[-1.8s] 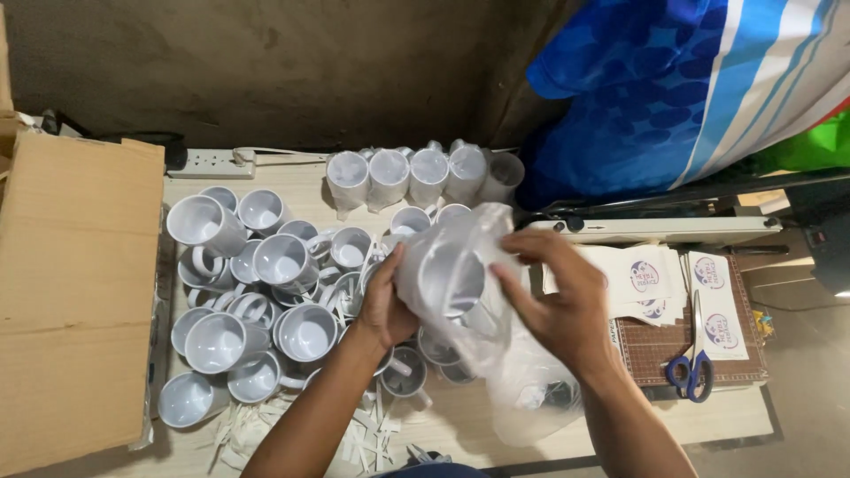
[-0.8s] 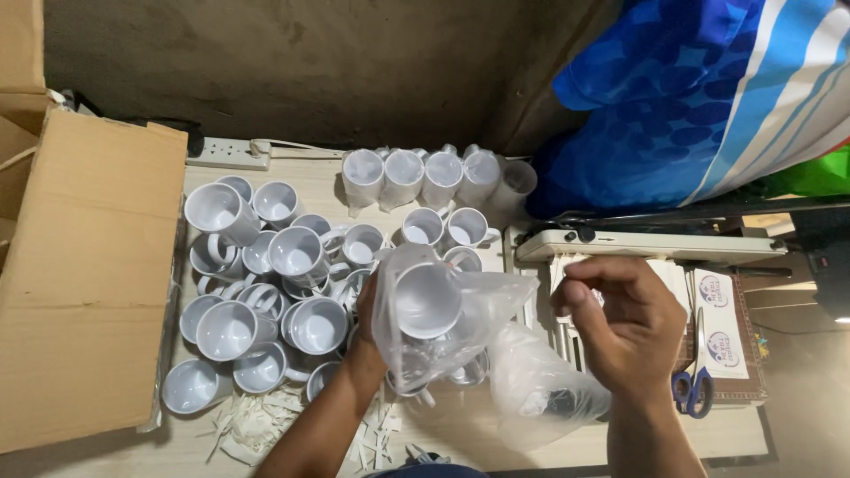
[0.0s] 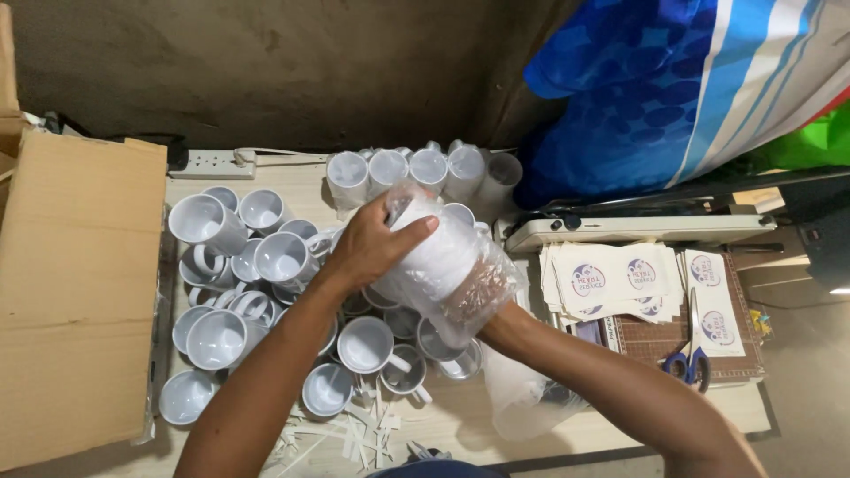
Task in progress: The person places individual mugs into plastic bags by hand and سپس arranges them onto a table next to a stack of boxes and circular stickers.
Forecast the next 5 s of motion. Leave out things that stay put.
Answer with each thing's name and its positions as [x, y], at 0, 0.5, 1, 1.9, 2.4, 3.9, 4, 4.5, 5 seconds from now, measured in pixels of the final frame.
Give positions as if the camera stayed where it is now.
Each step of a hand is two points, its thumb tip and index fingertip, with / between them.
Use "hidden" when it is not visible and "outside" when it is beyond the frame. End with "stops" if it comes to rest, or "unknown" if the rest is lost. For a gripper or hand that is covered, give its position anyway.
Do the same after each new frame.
white ceramic mug: [430, 248] [456, 213] [391, 188] [423, 227] [387, 197] [448, 287] [448, 284] [427, 289] [387, 286]
clear plastic bag: [445, 266] [460, 244] [415, 223] [440, 247] [405, 213] [452, 262] [454, 265] [425, 293] [382, 287]
left hand: [430, 222]/[425, 202] [463, 212]/[466, 160] [363, 143]/[393, 125] [412, 180]/[435, 184] [353, 146]/[394, 152] [415, 249]/[457, 243] [415, 254]/[457, 249] [375, 265]/[421, 254] [361, 291]/[361, 248]
right hand: [428, 287]/[424, 248] [471, 299]/[469, 284] [494, 279]/[500, 267] [431, 275]/[425, 255] [465, 286]/[462, 273] [459, 216]/[454, 215] [466, 217]/[457, 214] [436, 341]/[447, 302] [404, 306]/[424, 235]

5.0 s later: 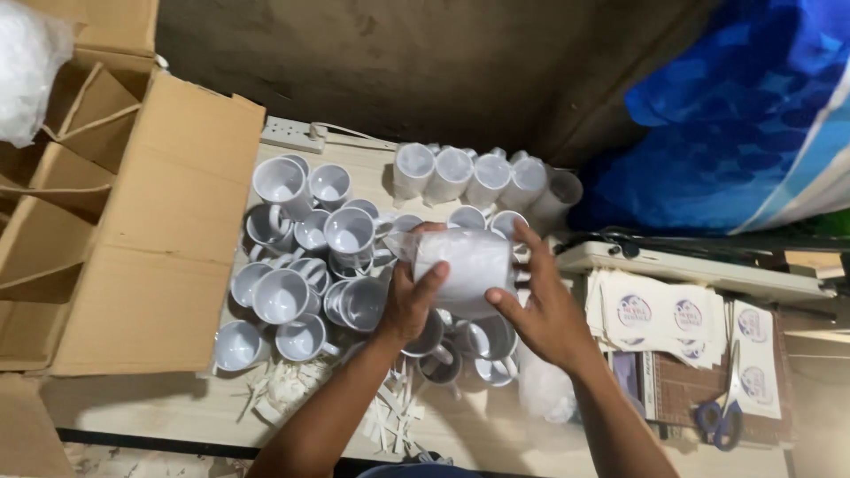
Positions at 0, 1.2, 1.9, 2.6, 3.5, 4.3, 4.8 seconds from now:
white ceramic mug: [464, 268] [357, 164] [366, 158] stops
clear plastic bag: [458, 268] [358, 166] [366, 161] stops
white ceramic mug: [283, 186] [259, 166] [275, 165] [388, 284] [502, 409] [482, 393] [482, 393]
left hand: [444, 268]/[440, 228] [289, 190]/[272, 154] [266, 184]/[282, 139] [398, 326]/[398, 234] [483, 426]/[486, 392] [328, 185]/[328, 170] [342, 188]/[332, 157]
right hand: [485, 288]/[511, 225] [360, 184]/[335, 147] [315, 184]/[300, 149] [432, 298]/[410, 234] [490, 428]/[513, 384] [525, 421]/[512, 410] [505, 309]/[501, 293]

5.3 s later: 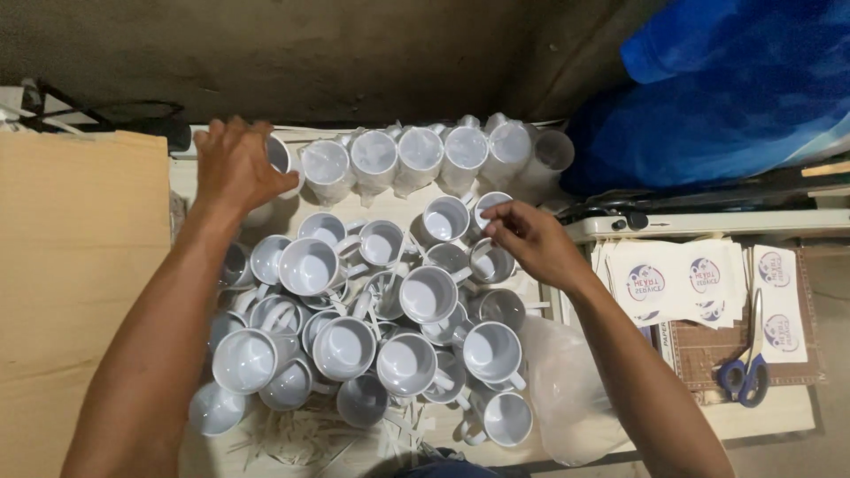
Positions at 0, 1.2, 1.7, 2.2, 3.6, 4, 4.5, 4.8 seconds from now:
white ceramic mug: [270, 165] [528, 281] [525, 290] [525, 290] [525, 290] [525, 290] [525, 290] [533, 292]
clear plastic bag: hidden hidden [627, 397] [605, 393] [560, 256] [533, 247] [507, 226] [524, 233]
left hand: [295, 188]/[268, 139] [517, 318]/[580, 274] [624, 416]/[629, 381] [573, 432]/[592, 382] [478, 274]/[513, 229] [497, 226]/[496, 199] [440, 223]/[465, 167] [452, 237]/[476, 173]
right hand: [492, 227]/[485, 217] [552, 316]/[567, 276] [581, 419]/[590, 402] [658, 419]/[653, 414] [597, 312]/[609, 249] [561, 253]/[589, 234] [544, 321]/[541, 251] [533, 321]/[534, 258]

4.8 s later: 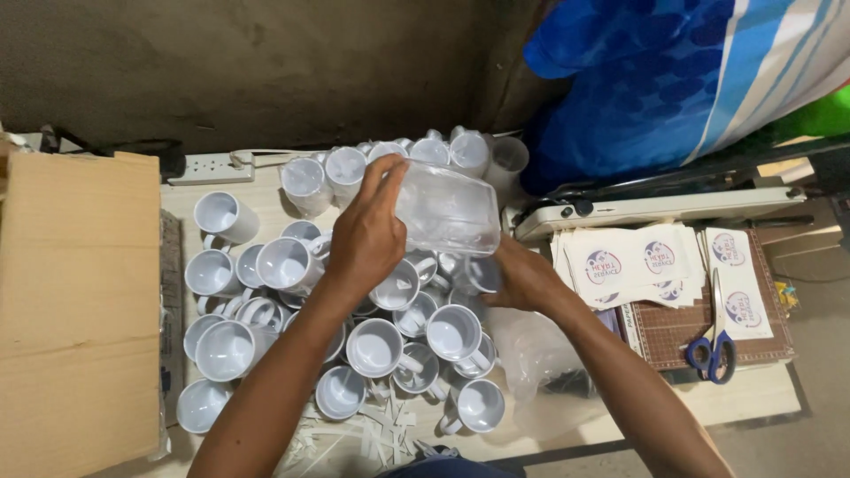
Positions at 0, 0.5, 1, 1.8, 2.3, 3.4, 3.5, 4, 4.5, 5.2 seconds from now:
white ceramic mug: [481, 272] [515, 232] [504, 216] [509, 231] [477, 263] [422, 254] [427, 251] [435, 266] [463, 282] [433, 253]
clear plastic bag: [446, 210] [463, 235] [485, 199] [523, 246] [508, 278] [432, 238] [424, 243] [439, 253] [466, 266] [440, 250]
left hand: [388, 218]/[398, 163] [438, 237]/[456, 177] [494, 285]/[537, 253] [486, 314]/[502, 298] [431, 228]/[439, 219] [379, 245]/[420, 229] [382, 248]/[425, 234] [398, 253]/[448, 243] [412, 252]/[469, 247] [383, 239]/[432, 228]
right hand: [484, 299]/[479, 242] [509, 276]/[571, 212] [504, 247]/[528, 213] [494, 287]/[536, 233] [467, 314]/[528, 230] [468, 303]/[473, 212] [464, 279]/[462, 238] [444, 295]/[442, 232] [484, 211]/[478, 222] [490, 233]/[484, 213]

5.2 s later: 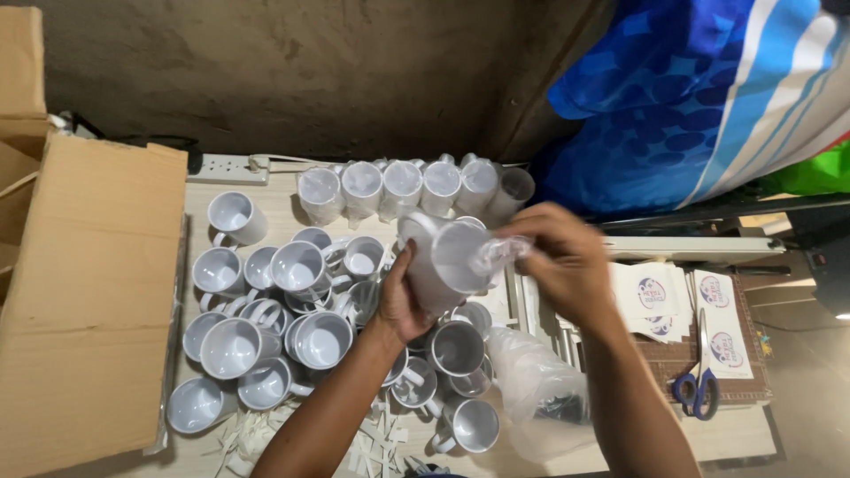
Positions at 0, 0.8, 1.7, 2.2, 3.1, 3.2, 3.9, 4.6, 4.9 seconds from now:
white ceramic mug: [449, 263] [422, 290] [360, 191] [292, 166] [281, 187] [283, 187] [300, 196] stops
clear plastic bag: [460, 260] [419, 283] [356, 189] [289, 166] [282, 189] [283, 189] [301, 201] stops
white ceramic mug: [236, 216] [236, 216] [236, 216] [239, 212] [235, 200] [236, 196] [308, 172] [554, 278] [511, 287]
left hand: [406, 243]/[447, 239] [398, 274]/[425, 262] [285, 195]/[291, 182] [269, 224]/[226, 191] [267, 208]/[212, 180] [268, 205]/[212, 173] [331, 206]/[305, 138] [513, 315]/[514, 269] [488, 328]/[486, 294]
right hand: [515, 249]/[512, 229] [457, 312]/[449, 298] [382, 179]/[383, 156] [293, 153]/[309, 136] [264, 208]/[280, 171] [264, 210]/[279, 170] [340, 212]/[331, 125] [535, 289]/[566, 249] [490, 306]/[529, 260]

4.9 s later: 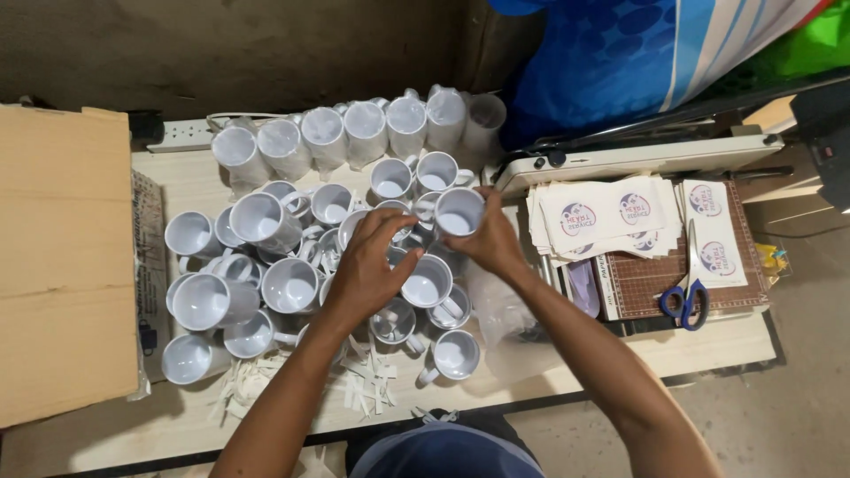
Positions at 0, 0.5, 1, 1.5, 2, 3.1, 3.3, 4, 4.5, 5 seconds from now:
white ceramic mug: [458, 216] [446, 223] [462, 222] [462, 222] [462, 222] [462, 222] [462, 222] [453, 220] [449, 219] [520, 195]
clear plastic bag: hidden hidden [530, 293] [523, 293] [533, 305] [563, 315] [517, 307] [411, 210] [385, 215] [423, 212]
left hand: [421, 255]/[416, 221] [445, 257]/[441, 227] [511, 325]/[515, 307] [507, 326]/[521, 283] [504, 317]/[505, 290] [554, 301]/[565, 245] [496, 284]/[491, 272] [377, 195]/[371, 156] [341, 187]/[354, 164] [378, 196]/[384, 156]
right hand: [443, 240]/[480, 188] [440, 248]/[470, 189] [529, 327]/[525, 317] [520, 310]/[521, 307] [575, 293]/[569, 289] [593, 271]/[588, 272] [581, 309]/[590, 301] [450, 263]/[439, 196] [462, 252]/[431, 190] [511, 221]/[562, 173]

